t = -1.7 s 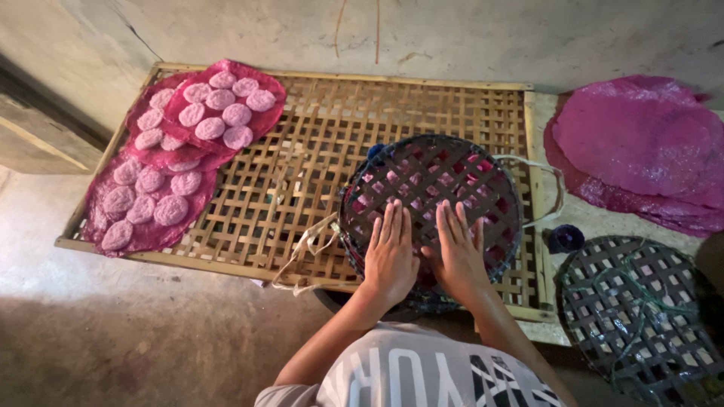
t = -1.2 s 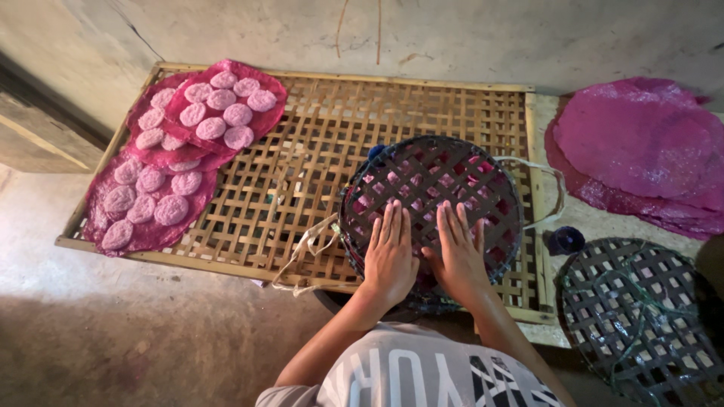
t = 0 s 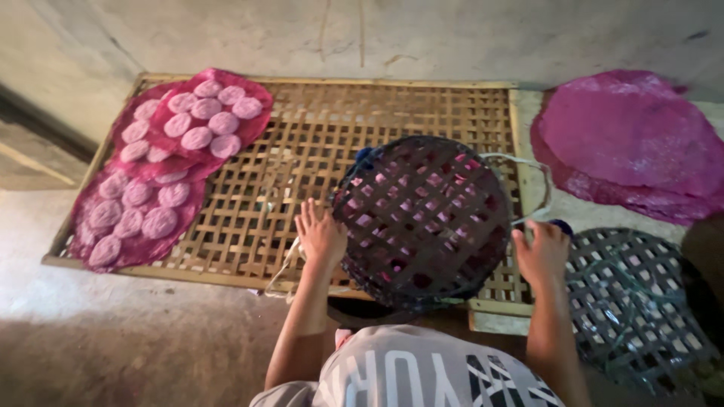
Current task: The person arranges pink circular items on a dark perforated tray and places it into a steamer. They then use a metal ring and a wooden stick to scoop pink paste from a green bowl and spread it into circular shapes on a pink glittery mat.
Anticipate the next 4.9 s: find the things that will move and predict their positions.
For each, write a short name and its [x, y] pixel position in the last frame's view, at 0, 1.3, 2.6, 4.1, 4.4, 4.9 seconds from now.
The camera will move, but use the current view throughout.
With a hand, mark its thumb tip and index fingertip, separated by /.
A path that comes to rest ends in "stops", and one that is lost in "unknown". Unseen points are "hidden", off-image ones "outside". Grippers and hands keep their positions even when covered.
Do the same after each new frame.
dark woven round tray: [421, 218] [667, 320] [615, 287] stops
magenta plastic cup: hidden [411, 272] [324, 244] hidden hidden hidden
blue plastic cup: [365, 157] [365, 157] [380, 171] hidden hidden hidden
left hand: [340, 224]/[327, 202] [418, 286]/[417, 253] [335, 259]/[324, 222] [355, 237]/[341, 218] [347, 220]/[337, 208] [350, 200]/[348, 194]
right hand: [513, 231]/[530, 218] [695, 379]/[721, 389] [365, 171]/[373, 141] [542, 226]/[572, 196] [496, 194]/[499, 175] [489, 183]/[493, 182]

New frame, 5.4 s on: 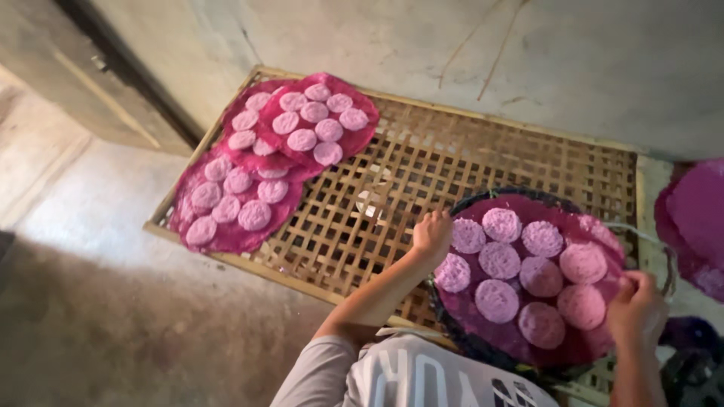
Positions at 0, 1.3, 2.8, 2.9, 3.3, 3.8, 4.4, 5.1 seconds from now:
magenta mat with pink discs: [529, 277] [349, 126] stops
bright pink mat with pink discs: hidden hidden [535, 269] [535, 269] [535, 269] [535, 269] [535, 269] [521, 278]
purple plastic cup: hidden hidden [603, 231] [603, 231] [592, 225] [590, 326] hidden hidden
blue plastic cup: hidden hidden [549, 335] [549, 335] [549, 335] [569, 331] hidden hidden
dark pink plastic cup: hidden hidden hidden [469, 249] [530, 317] hidden hidden hidden
left hand: [445, 227]/[444, 220] [364, 198]/[373, 199] [483, 253]/[485, 216] [477, 260]/[479, 224] [528, 334]/[544, 302] [537, 345]/[560, 306] [472, 265]/[465, 236] [444, 262]/[440, 259]
right hand: [625, 278]/[626, 280] [523, 225]/[534, 210] unknown

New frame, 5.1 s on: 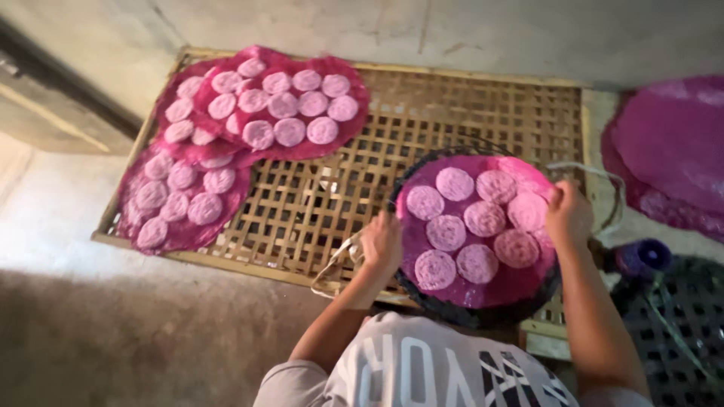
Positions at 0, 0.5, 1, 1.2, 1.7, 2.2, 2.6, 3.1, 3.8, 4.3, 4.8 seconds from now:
dark woven round tray: [478, 237] [478, 237] [478, 237] [478, 237] [506, 209] outside outside stops
bright pink mat with pink discs: [477, 230] [425, 156] [339, 110] stops
stack of purple plastic cups: [639, 259] [639, 259] [639, 259] [639, 259] [639, 259] [639, 259] [639, 259] [639, 259] [639, 259] [639, 259] [636, 244]
purple plastic cup: hidden hidden hidden hidden hidden [425, 178] [469, 208] [502, 211] [552, 216] [585, 231] hidden
dark blue plastic cup: hidden hidden hidden hidden hidden [499, 279] [499, 279] [496, 293] [550, 218] [582, 233] hidden
dark blue plastic cup: hidden hidden hidden hidden hidden [546, 184] [546, 184] [542, 199] [566, 217] [585, 232] hidden
left hand: [397, 227]/[394, 225] [334, 135]/[329, 121] [313, 159]/[328, 161] [377, 215]/[373, 195] [403, 176]/[407, 162] [433, 195]/[427, 160] [467, 226]/[467, 207] [490, 306]/[504, 279] [548, 231]/[552, 196] [572, 251]/[599, 185] [435, 204]/[431, 179]
right hand: [549, 189]/[552, 189] [493, 92]/[499, 99] [500, 172]/[510, 162] [534, 263]/[567, 255] [604, 294]/[611, 287] outside [706, 356]/outside [543, 204]/[544, 190] [570, 234]/[588, 201] [567, 248]/[589, 219] [639, 242]/[701, 226]

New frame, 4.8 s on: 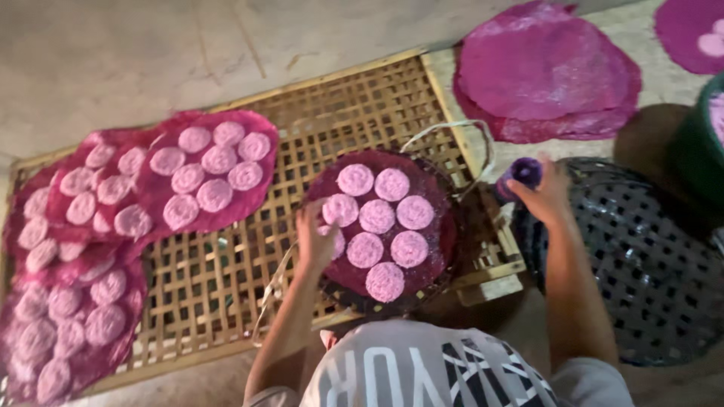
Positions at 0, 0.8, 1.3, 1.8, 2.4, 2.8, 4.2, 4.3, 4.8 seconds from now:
dark woven tray with white string handles: [381, 234] [381, 234] [381, 234] [381, 234] [381, 234] [372, 228] outside outside outside
dark red mat with pink discs: [379, 228] [378, 229] [375, 227] [280, 229] [74, 254] [74, 254] hidden hidden hidden
stack of purple plastic cups: [518, 179] [503, 177] stops
left hand: [338, 222]/[323, 201] [310, 222]/[308, 211] [321, 189]/[320, 176] [235, 213]/[230, 203] [211, 274]/[202, 261] [296, 262]/[291, 252] outside outside outside
right hand: [512, 181]/[547, 150] [427, 205]/[433, 191] [444, 216]/[450, 212] [366, 163]/[370, 158] [364, 211]/[370, 195] [436, 270]/[445, 272] outside outside outside

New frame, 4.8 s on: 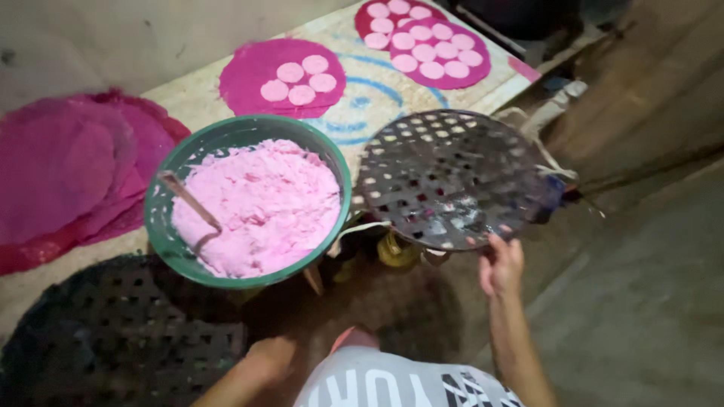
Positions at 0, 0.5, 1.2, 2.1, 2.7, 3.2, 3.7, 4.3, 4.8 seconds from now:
dark woven tray with white string handles: [455, 181] [405, 168] [425, 160] stops
purple-pink mat with pale pink discs: [439, 53] [439, 53] [470, 77] [490, 63] [421, 97] [409, 164] [418, 141] stops
stack of purple plastic cups: outside outside outside outside outside outside outside outside [19, 321]
left hand: [309, 360]/[311, 349] [436, 194]/[439, 183] [465, 76]/[458, 71] [489, 41]/[477, 43] [412, 82]/[401, 85] [415, 201]/[402, 209] [427, 194]/[412, 197] [82, 280]/[13, 324] [59, 302]/outside
right hand: [496, 240]/[501, 233] [456, 208]/[447, 219] [541, 23]/[542, 20] outside [436, 21]/[435, 23] [406, 98]/[404, 98] [405, 79]/[404, 73] unknown

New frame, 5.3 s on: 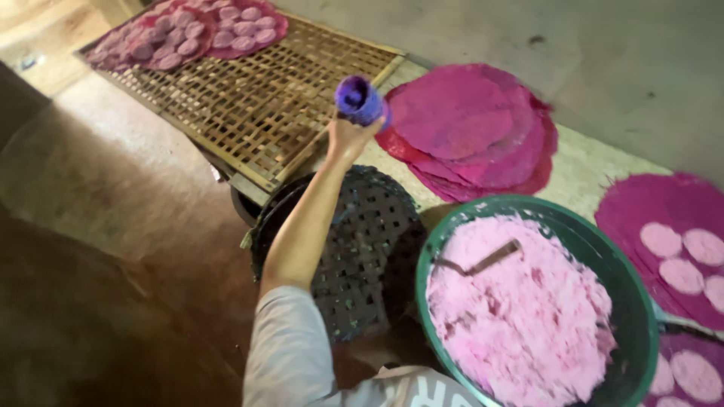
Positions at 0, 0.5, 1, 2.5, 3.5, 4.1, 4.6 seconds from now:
dark woven round tray: [342, 254] [342, 254] [342, 254] [342, 254] [233, 229] outside outside
stack of purple plastic cups: [360, 102] outside [688, 273] [627, 275] stops
left hand: [382, 118]/[370, 101] outside [688, 300]/[678, 257] [566, 274]/[560, 243] [243, 304]/[225, 302] outside/[564, 362] outside

